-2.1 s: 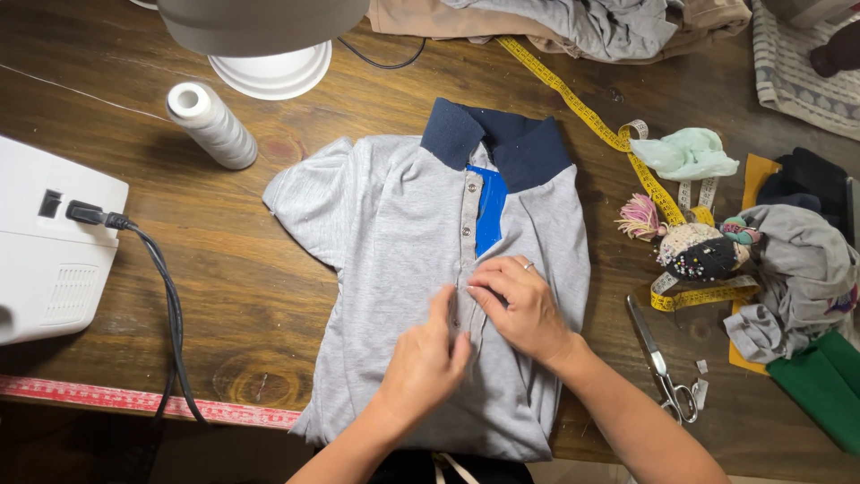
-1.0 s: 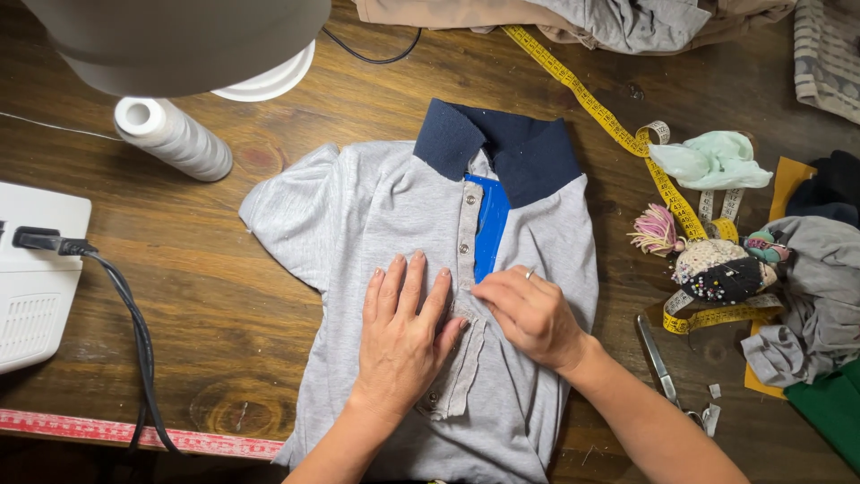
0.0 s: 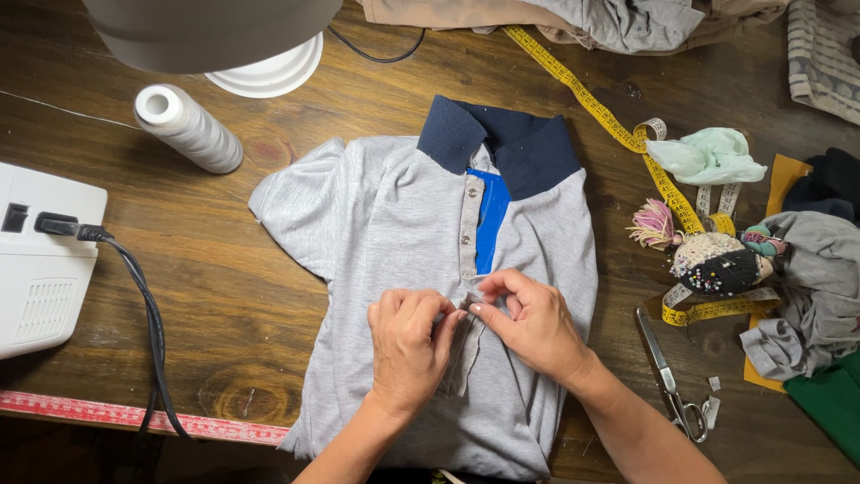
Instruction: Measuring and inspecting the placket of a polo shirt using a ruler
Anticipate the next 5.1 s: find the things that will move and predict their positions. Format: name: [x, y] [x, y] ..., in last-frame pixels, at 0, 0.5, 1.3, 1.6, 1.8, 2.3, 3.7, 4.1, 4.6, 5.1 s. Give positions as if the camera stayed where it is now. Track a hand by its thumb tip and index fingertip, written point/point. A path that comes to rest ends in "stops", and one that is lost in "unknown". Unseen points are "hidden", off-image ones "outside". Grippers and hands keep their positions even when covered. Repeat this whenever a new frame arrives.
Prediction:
left hand: [461, 312]/[447, 318] [461, 303]/[447, 305] [461, 317]/[451, 308] [462, 319]/[459, 300] [462, 322]/[459, 290] [464, 321]/[459, 289] [453, 332]/[458, 291] [449, 327]/[452, 282] [455, 331]/[454, 286] [456, 322]/[454, 284]
right hand: [476, 311]/[482, 290] [473, 287]/[476, 287] [473, 290]/[481, 284] [475, 288]/[482, 286] [476, 286]/[481, 285] [475, 285]/[480, 282] [462, 272]/[459, 277] [462, 273]/[459, 275] [462, 273]/[459, 274] [480, 296]/[490, 283]

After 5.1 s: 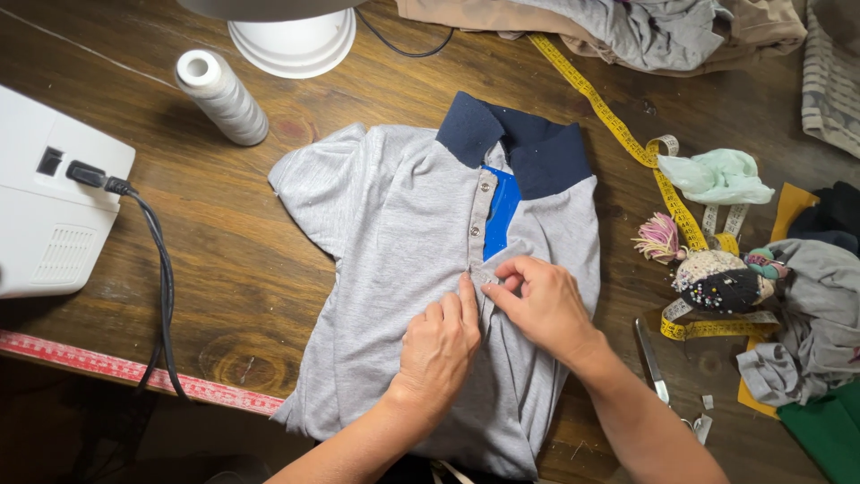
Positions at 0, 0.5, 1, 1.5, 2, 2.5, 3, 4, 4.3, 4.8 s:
left hand: [462, 313]/[464, 276] [465, 316]/[465, 275] [454, 333]/[462, 279] [454, 333]/[458, 282] [458, 334]/[459, 284] [460, 331]/[461, 282] [463, 332]/[463, 280] [477, 321]/[477, 276] stops
right hand: [487, 290]/[499, 279] [489, 279]/[492, 281] [487, 279]/[494, 281] [483, 283]/[487, 282] [482, 281]/[485, 275] [485, 276]/[486, 273] [485, 275]/[483, 268] [488, 280]/[490, 274] [487, 281]/[481, 266] [494, 281]/[493, 271]

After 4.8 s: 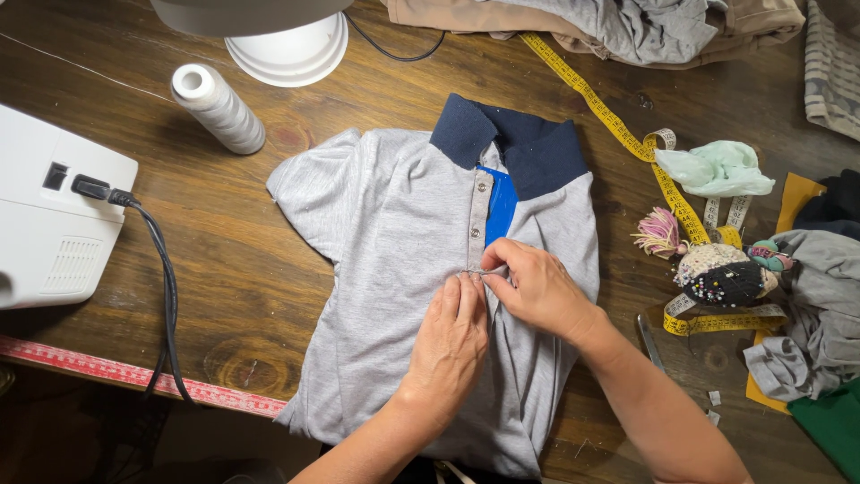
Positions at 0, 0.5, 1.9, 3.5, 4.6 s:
grey polo shirt with navy collar: [445, 274] [444, 273] [443, 272] [444, 254] [448, 267]
small sewing pin: hidden hidden hidden [773, 289] [482, 255]
right hand: [492, 279]/[491, 269] [501, 269]/[498, 261] [490, 270]/[504, 266] [792, 297]/[795, 299] [485, 257]/[487, 252]

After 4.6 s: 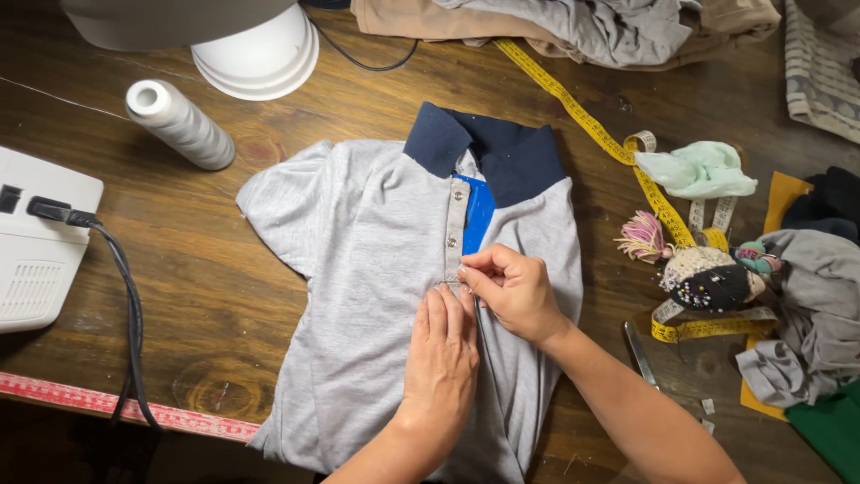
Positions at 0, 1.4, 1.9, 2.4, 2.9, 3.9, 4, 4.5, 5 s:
small sewing pin: hidden hidden hidden hidden hidden hidden hidden [739, 272] [446, 287]
left hand: [467, 335]/[463, 288] [469, 333]/[464, 287] [466, 335]/[465, 289] [468, 336]/[465, 290] [467, 337]/[466, 289] [463, 339]/[465, 293] [467, 343]/[469, 296] [470, 347]/[466, 299] [475, 361]/[458, 316]
right hand: [462, 273]/[464, 268] [465, 264]/[466, 267] [460, 264]/[464, 272] [455, 272]/[460, 280] [471, 274]/[461, 265] [701, 299]/[707, 282] [711, 300]/[712, 284] [747, 272]/[749, 272] [456, 277]/[456, 279]

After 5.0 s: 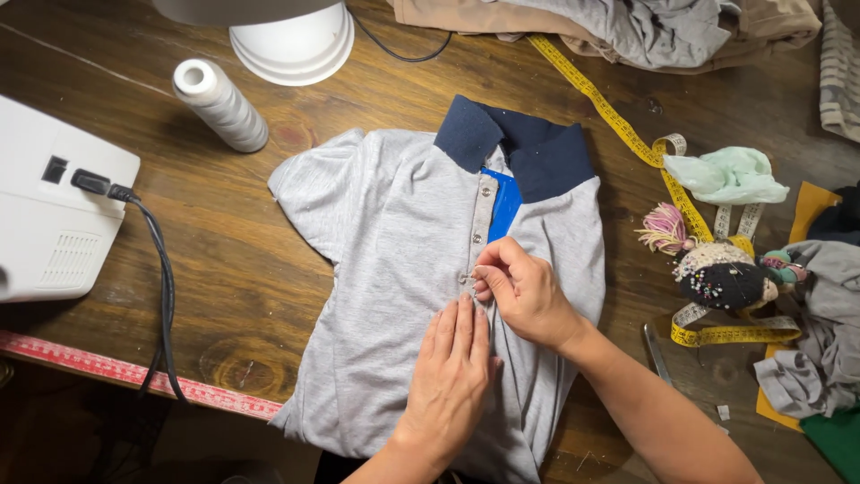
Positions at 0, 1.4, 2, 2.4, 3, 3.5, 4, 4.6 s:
small sewing pin: [470, 277] [473, 251] [473, 278] [471, 278] [473, 276] [473, 259] [471, 268] [472, 273]
left hand: [495, 353]/[481, 307] [466, 298]/[471, 290] [466, 307]/[471, 284] [465, 309]/[471, 284] [466, 297]/[466, 284] [458, 300]/[472, 284] [457, 309]/[471, 280] [458, 310]/[469, 284]
right hand: [482, 268]/[481, 270] [474, 244]/[464, 243] [518, 273]/[480, 278] [514, 273]/[478, 277] [496, 260]/[483, 275] [492, 257]/[473, 256] [476, 257]/[480, 253] [477, 265]/[483, 261]

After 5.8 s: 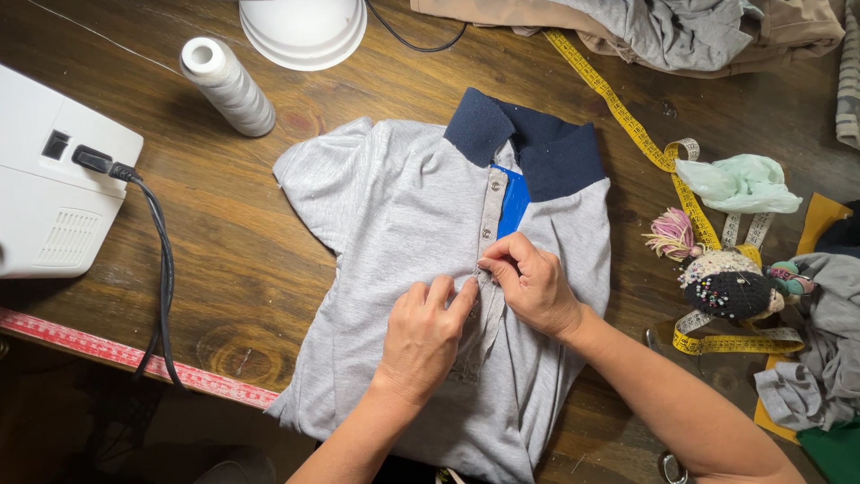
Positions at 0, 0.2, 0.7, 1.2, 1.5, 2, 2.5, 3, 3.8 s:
left hand: [460, 304]/[472, 279] [460, 307]/[470, 278] [463, 304]/[468, 278] [463, 296]/[468, 277] [457, 302]/[472, 279] [459, 299]/[472, 285] [464, 286]/[465, 284] stops
right hand: [485, 260]/[490, 260] [483, 261]/[488, 259] [487, 254]/[492, 255] [480, 255]/[492, 258] [470, 250]/[488, 251] [473, 253]/[488, 251] [476, 256]/[487, 253] stops

